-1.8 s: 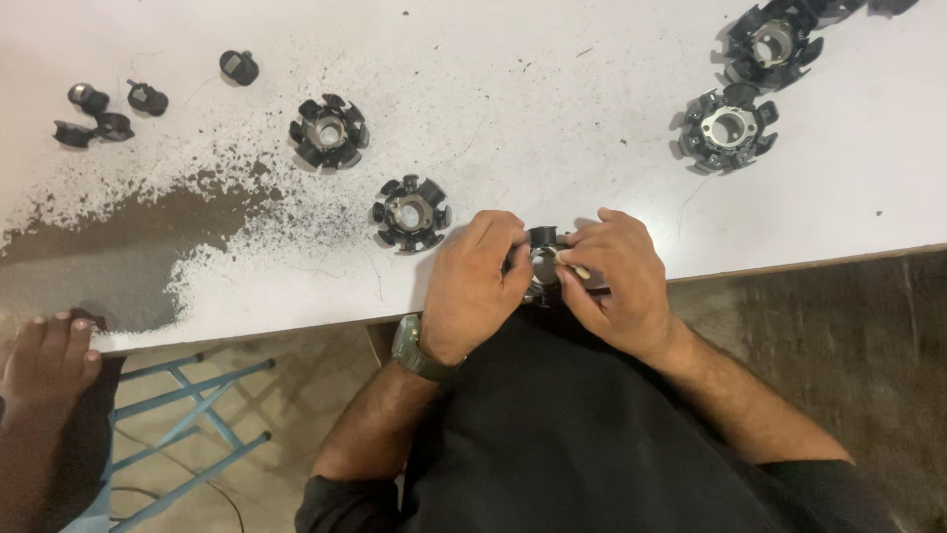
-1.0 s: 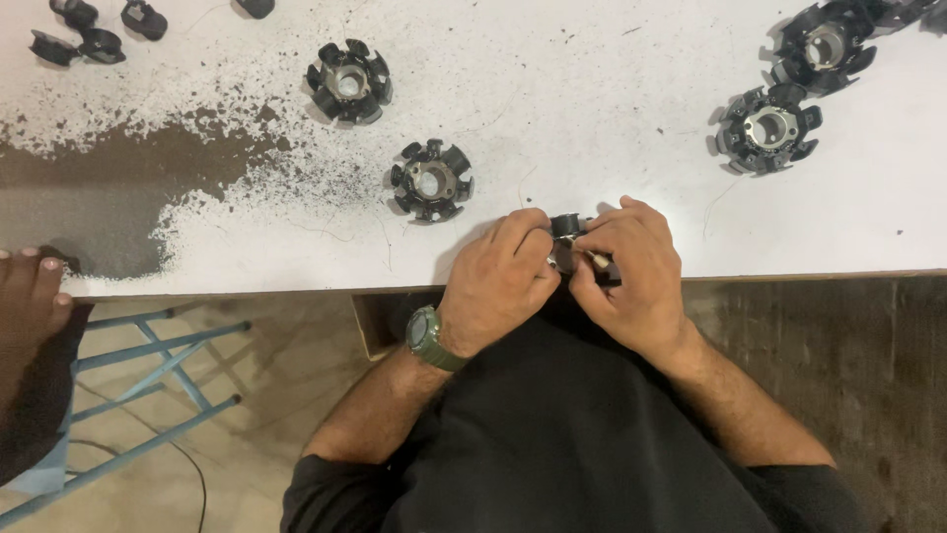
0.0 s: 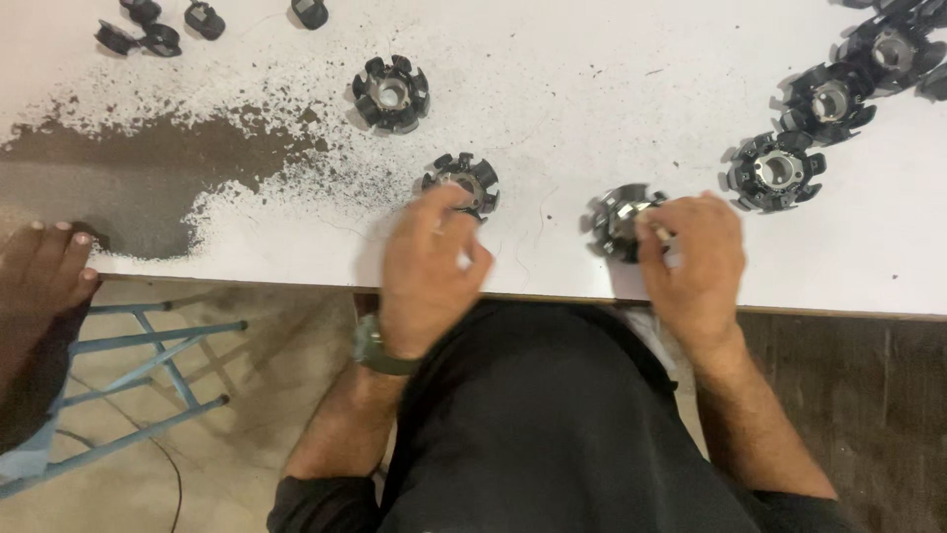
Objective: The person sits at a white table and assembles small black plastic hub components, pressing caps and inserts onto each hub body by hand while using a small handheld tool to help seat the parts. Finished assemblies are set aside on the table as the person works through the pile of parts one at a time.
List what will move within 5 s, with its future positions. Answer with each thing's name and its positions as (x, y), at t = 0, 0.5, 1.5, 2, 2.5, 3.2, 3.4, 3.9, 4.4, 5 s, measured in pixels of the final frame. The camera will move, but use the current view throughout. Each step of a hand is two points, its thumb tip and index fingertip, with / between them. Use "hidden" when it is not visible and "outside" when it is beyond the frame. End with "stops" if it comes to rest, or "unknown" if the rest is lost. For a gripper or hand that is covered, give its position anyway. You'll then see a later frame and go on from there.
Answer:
black toothed hub with metal core: (627, 224) (699, 155) stops
black toothed hub with metal core: (462, 187) (534, 246) (548, 257) (549, 258) (555, 258) (554, 262) (552, 261) (551, 262) (558, 267) (555, 269)
small blade tool with taped handle: (661, 234) (626, 250) (591, 276) (588, 272) (592, 272) (602, 262) (605, 262) (601, 260) (588, 273) (580, 278)
left hand: (476, 232)/(470, 221) (553, 281)/(541, 199) (548, 264)/(548, 245) (556, 268)/(552, 253) (552, 261)/(548, 252) (550, 245)/(551, 229) (538, 243)/(536, 230) (538, 247)/(541, 234) (545, 250)/(545, 233) (532, 264)/(536, 243)
right hand: (641, 225)/(647, 214) (624, 257)/(639, 244) (577, 273)/(580, 257) (576, 270)/(578, 251) (581, 270)/(586, 257) (587, 255)/(593, 246) (587, 254)/(595, 244) (586, 253)/(595, 245) (572, 272)/(580, 260) (567, 273)/(574, 265)

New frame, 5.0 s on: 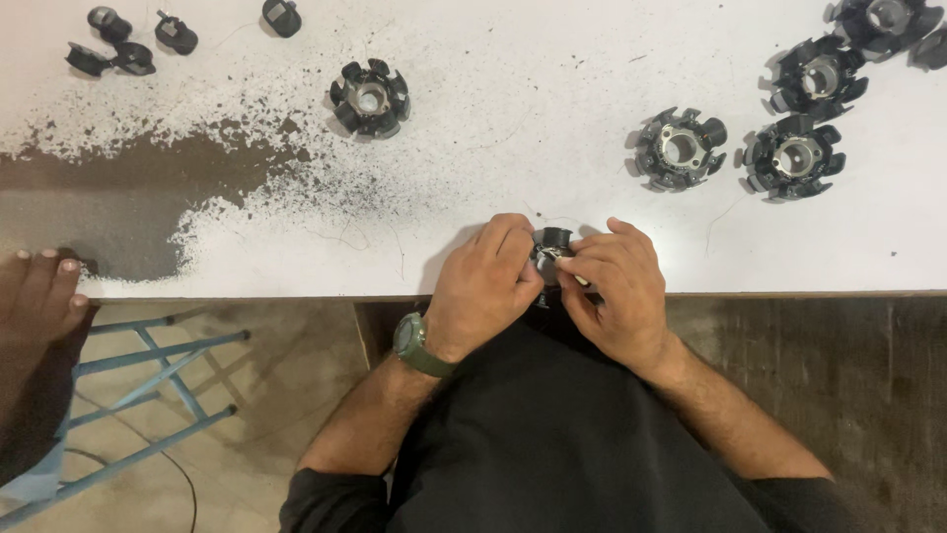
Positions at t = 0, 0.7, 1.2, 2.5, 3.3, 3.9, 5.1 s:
black toothed hub with metal core: (549, 266) (553, 264) (654, 180) (676, 170) stops
black toothed hub with metal core: (368, 98) (368, 98) (369, 94) (556, 254) (557, 260) stops
small blade tool with taped handle: (574, 274) (574, 268) (688, 176) (605, 238) (604, 273) (599, 272) (609, 254)
left hand: (526, 263)/(528, 241) (533, 264)/(534, 247) (409, 123)/(329, 25) (540, 231)/(527, 220) (559, 267)/(558, 250) (565, 272)/(563, 253) (553, 249)/(556, 224)
right hand: (561, 269)/(567, 262) (565, 263)/(565, 257) (669, 172)/(676, 170) (593, 246)/(606, 229) (586, 273)/(592, 256) (585, 268)/(589, 254) (596, 250)/(604, 240)

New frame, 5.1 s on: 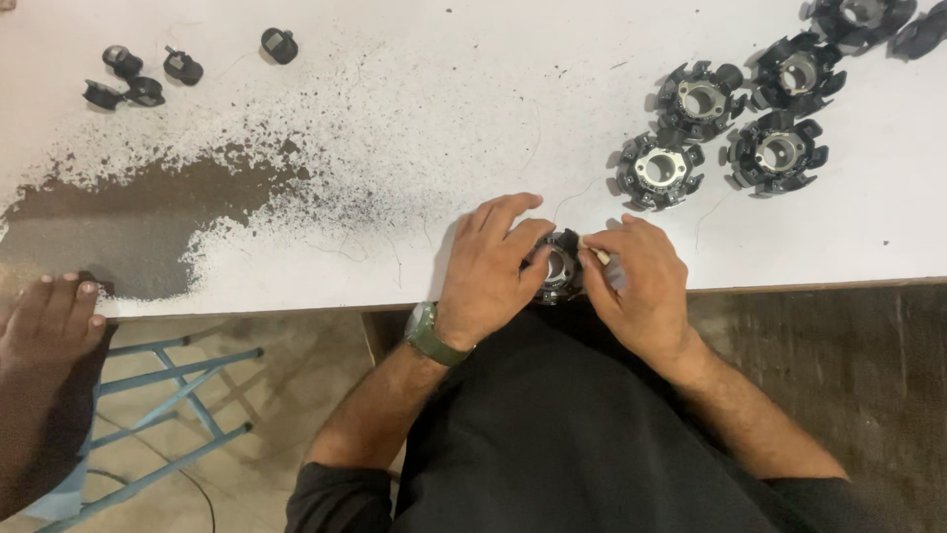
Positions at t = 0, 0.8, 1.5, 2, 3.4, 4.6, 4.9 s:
black toothed hub with metal core: (658, 169) (658, 169) (658, 169) (658, 169) (733, 87) outside hidden
black toothed hub with metal core: (777, 152) (777, 152) (777, 152) (777, 152) (858, 75) outside hidden
black toothed hub with metal core: (795, 74) (795, 74) (795, 74) (795, 74) (829, 49) outside hidden
black toothed hub with metal core: (860, 15) (860, 15) (860, 15) (860, 15) (860, 15) outside hidden
small blade tool with taped handle: (598, 253) (589, 270) (579, 268) (573, 262) (680, 225) stops
left hand: (544, 251)/(545, 227) (542, 249)/(541, 238) (538, 264)/(538, 241) (542, 261)/(537, 243) (745, 145)/(783, 22) (934, 200)/outside (621, 60)/(622, 23)
right hand: (585, 250)/(592, 240) (572, 265)/(578, 252) (569, 264)/(571, 255) (562, 260)/(565, 250) (756, 100)/(818, 35) outside (707, 252)/(714, 210)

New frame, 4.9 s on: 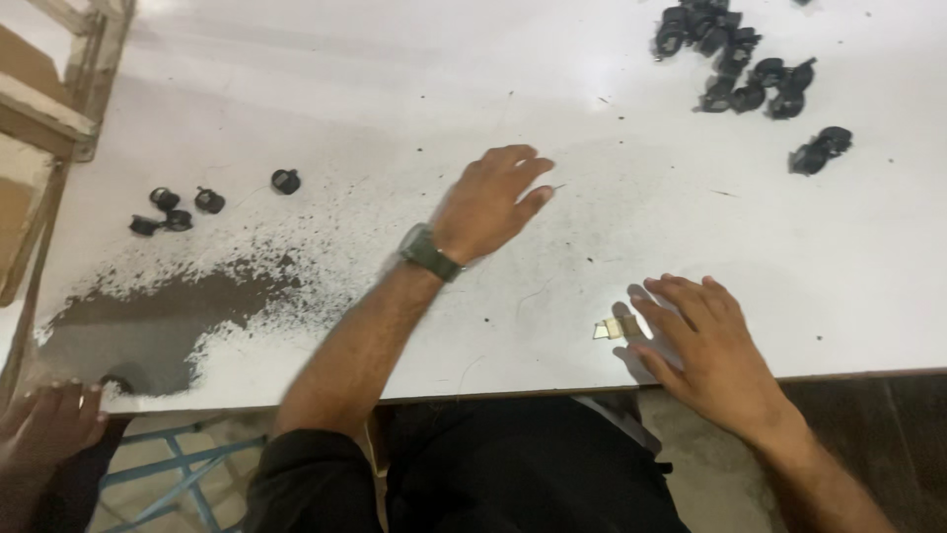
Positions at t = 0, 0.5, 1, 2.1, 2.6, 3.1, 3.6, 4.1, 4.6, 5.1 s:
small blade tool with taped handle: (617, 327) (712, 306) hidden (519, 369) (583, 316) (556, 330) (553, 315) (555, 310) (506, 316) (514, 334)
small black coil bobbin: (178, 221) (178, 221) (178, 221) hidden hidden (460, 303) (473, 337) (490, 337) (497, 338) (504, 357)
small black coil bobbin: (286, 181) (286, 181) (286, 181) (286, 181) (485, 232) (471, 281) stops
left hand: (550, 192)/(551, 163) (458, 343)/(430, 284) (543, 271)/(540, 195) (223, 144)/(204, 131) (504, 274)/(509, 238) (476, 316)/(440, 301) (468, 335)/(484, 318) (472, 341)/(482, 310) (480, 354)/(491, 337) (487, 377)/(489, 366)
right hand: (651, 351)/(651, 312) (724, 269)/(746, 258) unknown

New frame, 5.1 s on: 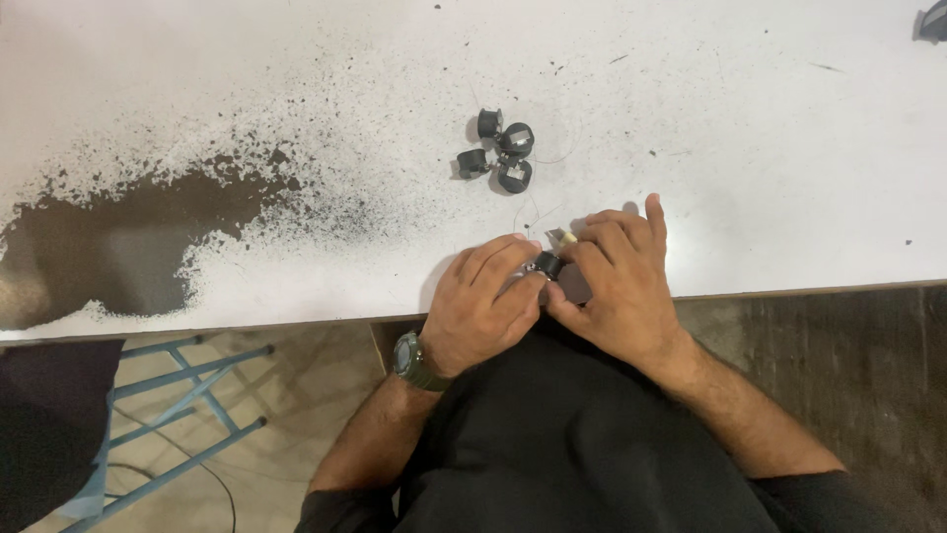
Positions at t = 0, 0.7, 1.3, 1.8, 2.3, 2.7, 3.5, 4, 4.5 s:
small blade tool with taped handle: (564, 238) (583, 232) (575, 295) (572, 299) (576, 307) (565, 294) (568, 233) (569, 242) (563, 250)
left hand: (532, 287)/(536, 275) (524, 317)/(507, 285) (533, 283)/(529, 270) (537, 286)/(537, 280) (531, 281)/(527, 273) (531, 284)/(530, 274) (524, 280)/(514, 249) (519, 286)/(519, 275) (518, 274)/(511, 265)
right hand: (551, 290)/(563, 253) (564, 288)/(577, 254) (564, 295)/(569, 282) (560, 297)/(564, 286) (563, 299)/(567, 294) (561, 290)/(561, 293) (551, 282)/(557, 244) (547, 291)/(558, 257) (546, 300)/(552, 266)

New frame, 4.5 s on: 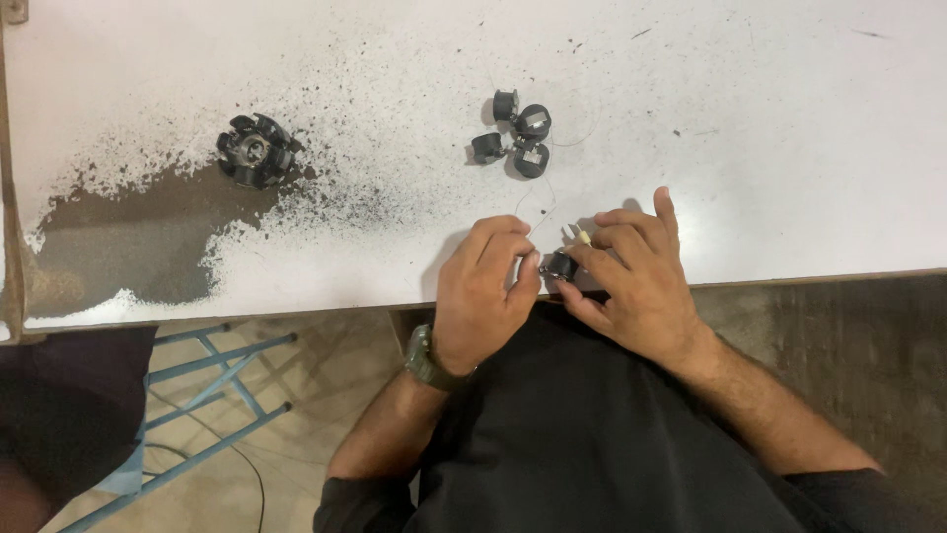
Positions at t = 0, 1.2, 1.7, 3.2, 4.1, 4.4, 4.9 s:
small blade tool with taped handle: (582, 235) (584, 239) (585, 267) (577, 281) (619, 227) (586, 220) (594, 224)
small black coil bobbin: (559, 266) (561, 267) (558, 263) (564, 267) (683, 164) stops
small black coil bobbin: (531, 160) (531, 160) (531, 160) (531, 160) (541, 221) (558, 247) (566, 247)
left hand: (535, 261)/(528, 252) (523, 268)/(519, 262) (537, 275)/(538, 259) (545, 283)/(540, 282) (554, 233)/(542, 200) (570, 256)/(557, 233) (550, 276)/(539, 255)
right hand: (564, 287)/(570, 252) (563, 287)/(573, 253) (576, 292)/(573, 279) (578, 295)/(581, 291) (625, 260)/(612, 239) (570, 278)/(574, 233) (569, 270)/(583, 236)

